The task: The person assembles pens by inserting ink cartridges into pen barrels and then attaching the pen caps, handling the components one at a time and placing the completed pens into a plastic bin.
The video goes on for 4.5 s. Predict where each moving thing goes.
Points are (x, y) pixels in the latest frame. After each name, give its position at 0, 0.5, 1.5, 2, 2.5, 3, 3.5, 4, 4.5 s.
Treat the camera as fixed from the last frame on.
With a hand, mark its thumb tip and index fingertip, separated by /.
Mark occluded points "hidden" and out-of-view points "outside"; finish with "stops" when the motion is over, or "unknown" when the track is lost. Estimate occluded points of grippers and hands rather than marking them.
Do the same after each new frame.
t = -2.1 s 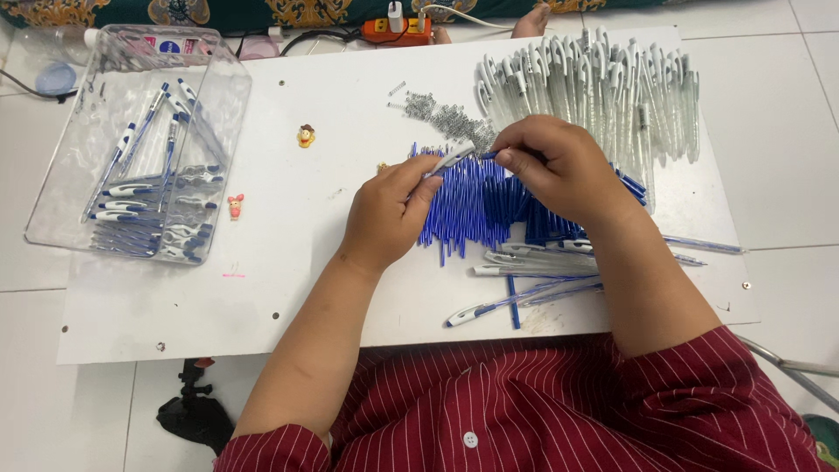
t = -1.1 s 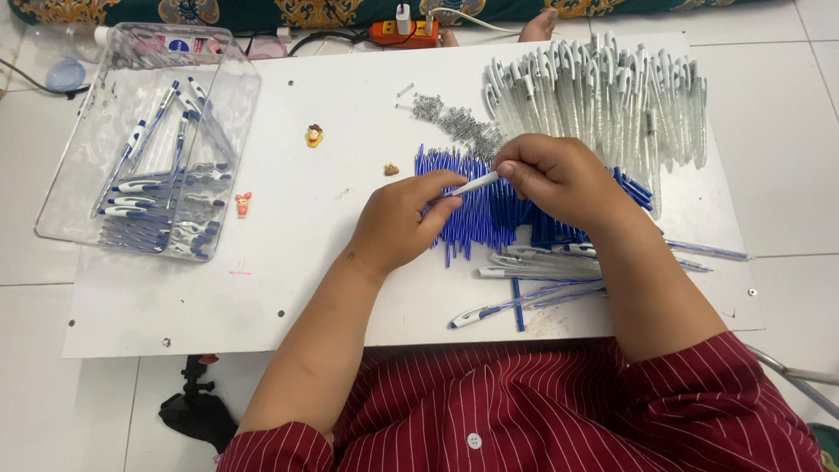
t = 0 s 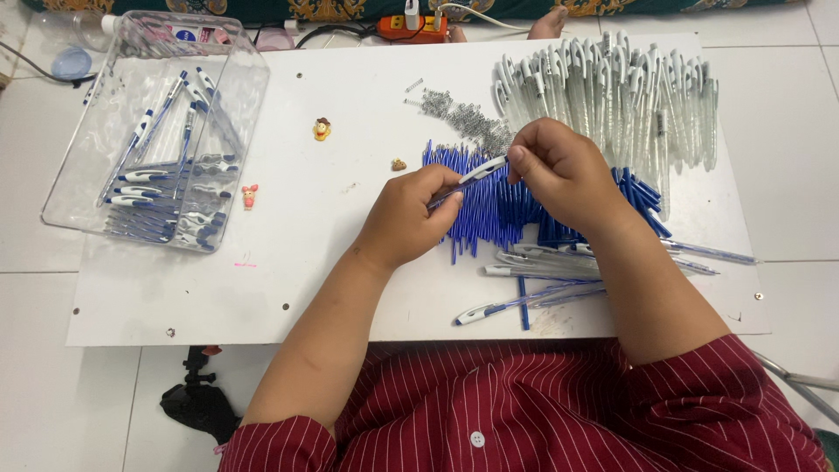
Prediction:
clear pen barrel with white clip: (463, 184) (463, 185) (466, 188) (467, 190) (452, 165) (140, 179) hidden hidden hidden
dark blue pen cap: (507, 159) hidden hidden hidden (496, 141) hidden hidden hidden hidden
left hand: (454, 193)/(463, 190) (455, 198)/(466, 193) (460, 202)/(467, 195) (462, 202)/(471, 193) (447, 189)/(455, 174) (149, 165)/(132, 152) (368, 118)/(368, 114) (473, 134)/(473, 130) (442, 147)/(437, 133)
right hand: (517, 147)/(512, 156) (513, 146)/(511, 165) (511, 138)/(516, 177) (510, 141)/(518, 184) (542, 121)/(529, 157) (641, 82)/(644, 113) (592, 154)/(607, 150) (480, 188)/(482, 181) (520, 137)/(518, 118)

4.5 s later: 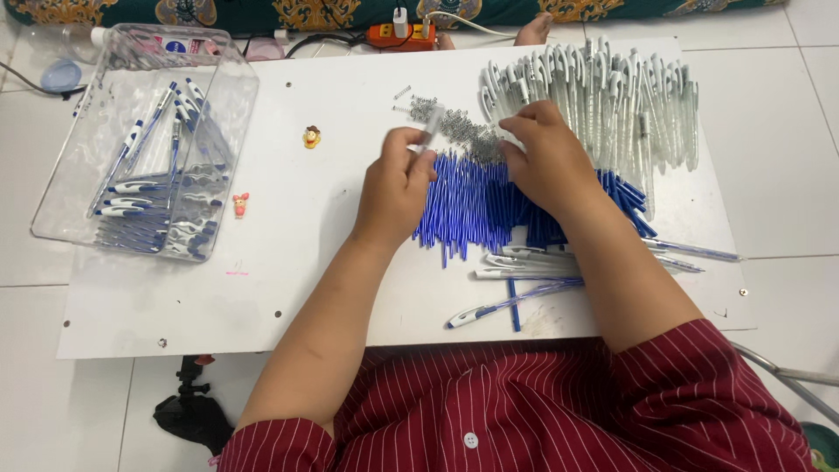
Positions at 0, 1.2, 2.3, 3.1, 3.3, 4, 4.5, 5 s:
clear pen barrel with white clip: (423, 144) (452, 168) (442, 160) (441, 162) (440, 158) (444, 168) (453, 181) (451, 179)
small metal spring: hidden (501, 141) (469, 165) (468, 167) (467, 171) (467, 172) (500, 140) (486, 150)
left hand: (430, 153)/(425, 140) (450, 165)/(465, 167) (470, 178)/(466, 173) (461, 179)/(464, 174) (459, 177)/(462, 176) (458, 183)/(461, 179) (468, 189)/(471, 186) (468, 186)/(473, 183)
right hand: (507, 142)/(505, 124) (509, 124)/(511, 130) (475, 151)/(479, 152) (476, 163)/(471, 160) (477, 165)/(472, 166) (477, 166)/(467, 149) (516, 136)/(510, 131) (492, 150)/(487, 144)

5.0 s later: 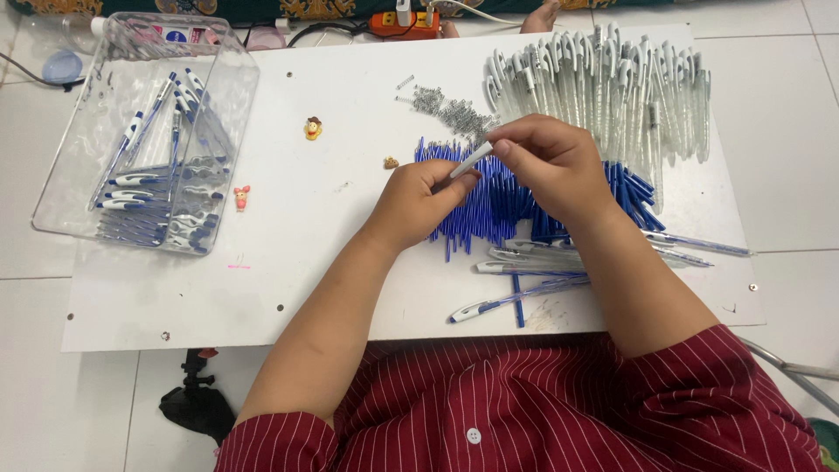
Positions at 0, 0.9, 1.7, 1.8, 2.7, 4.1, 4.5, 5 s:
clear pen barrel with white clip: (455, 172) (440, 157) (459, 166) (460, 166) (441, 194) (451, 210) (454, 218) (455, 211)
left hand: (472, 179)/(478, 176) (445, 159)/(446, 161) (462, 178)/(472, 160) (463, 177)/(475, 161) (444, 204)/(455, 190) (458, 214)/(469, 206) (465, 218)/(476, 207) (456, 221)/(465, 214)
right hand: (497, 142)/(492, 136) (474, 202)/(462, 202) (568, 102)/(569, 98) (560, 108)/(562, 103) (539, 218)/(528, 204) (512, 182)/(509, 180) (502, 182)/(483, 159) (499, 179)/(498, 175)

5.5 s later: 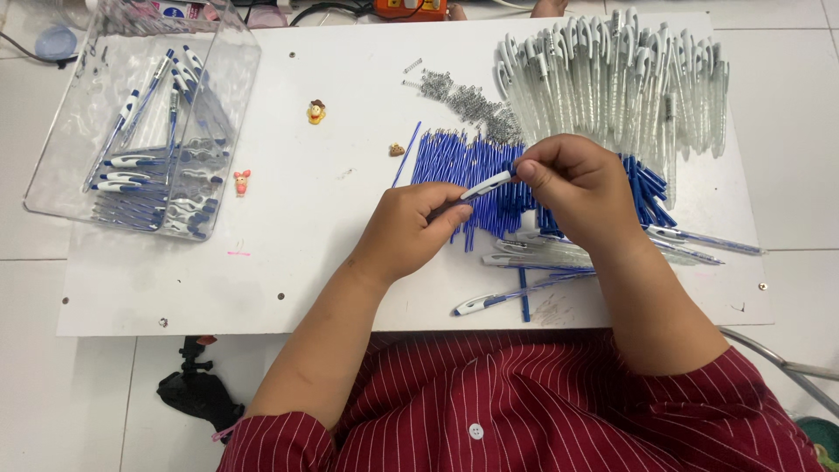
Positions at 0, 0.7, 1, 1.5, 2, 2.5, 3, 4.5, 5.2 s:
clear pen barrel with white clip: (464, 197) (467, 199) (466, 203) (159, 138) (138, 188) stops
clear pen barrel with white clip: hidden hidden hidden hidden hidden (603, 102) (419, 114) (479, 160) (481, 170)
left hand: (465, 209)/(472, 203) (467, 213)/(472, 205) (469, 218)/(476, 210) (176, 130)/(161, 108) (256, 111)/(244, 94) (442, 152)/(440, 135) (423, 134)/(441, 124) (456, 159)/(480, 164) (464, 165)/(486, 173)
right hand: (521, 160)/(520, 161) (516, 160)/(510, 170) (519, 169)/(511, 166) (649, 100)/(640, 90) (567, 138)/(583, 143) (589, 131)/(592, 142) (532, 154)/(521, 135) (533, 118)/(526, 118) (519, 134)/(515, 125)

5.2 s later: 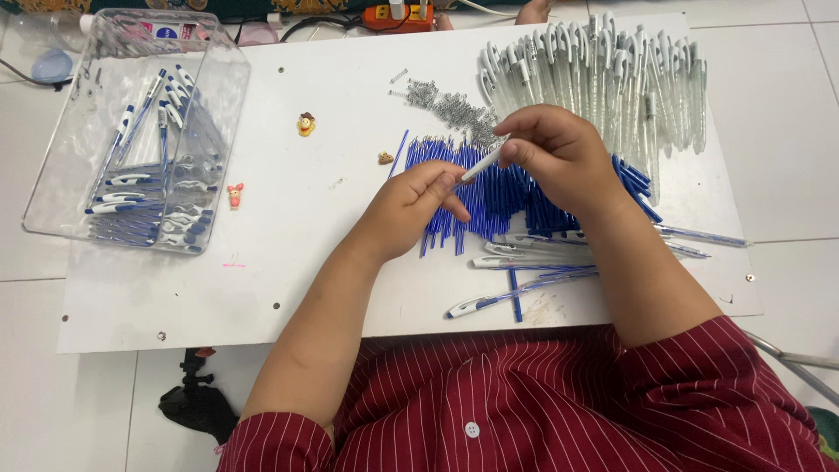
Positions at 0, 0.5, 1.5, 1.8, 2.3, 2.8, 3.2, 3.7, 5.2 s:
clear pen barrel with white clip: (467, 176) (439, 151) (458, 169) (460, 173) (444, 158) (447, 160) (447, 162) (448, 163) (458, 183)
left hand: (449, 172)/(472, 178) (445, 168)/(455, 155) (451, 186)/(466, 174) (454, 190)/(469, 177) (442, 169)/(454, 158) (446, 170)/(452, 162) (445, 170)/(451, 161) (448, 175)/(453, 165) (456, 192)/(468, 181)
right hand: (502, 139)/(497, 130) (470, 201)/(453, 185) (572, 101)/(572, 97) (554, 109)/(554, 106) (497, 179)/(487, 162) (494, 187)/(490, 165) (514, 179)/(513, 153) (515, 144)/(518, 132) (499, 141)/(511, 180)

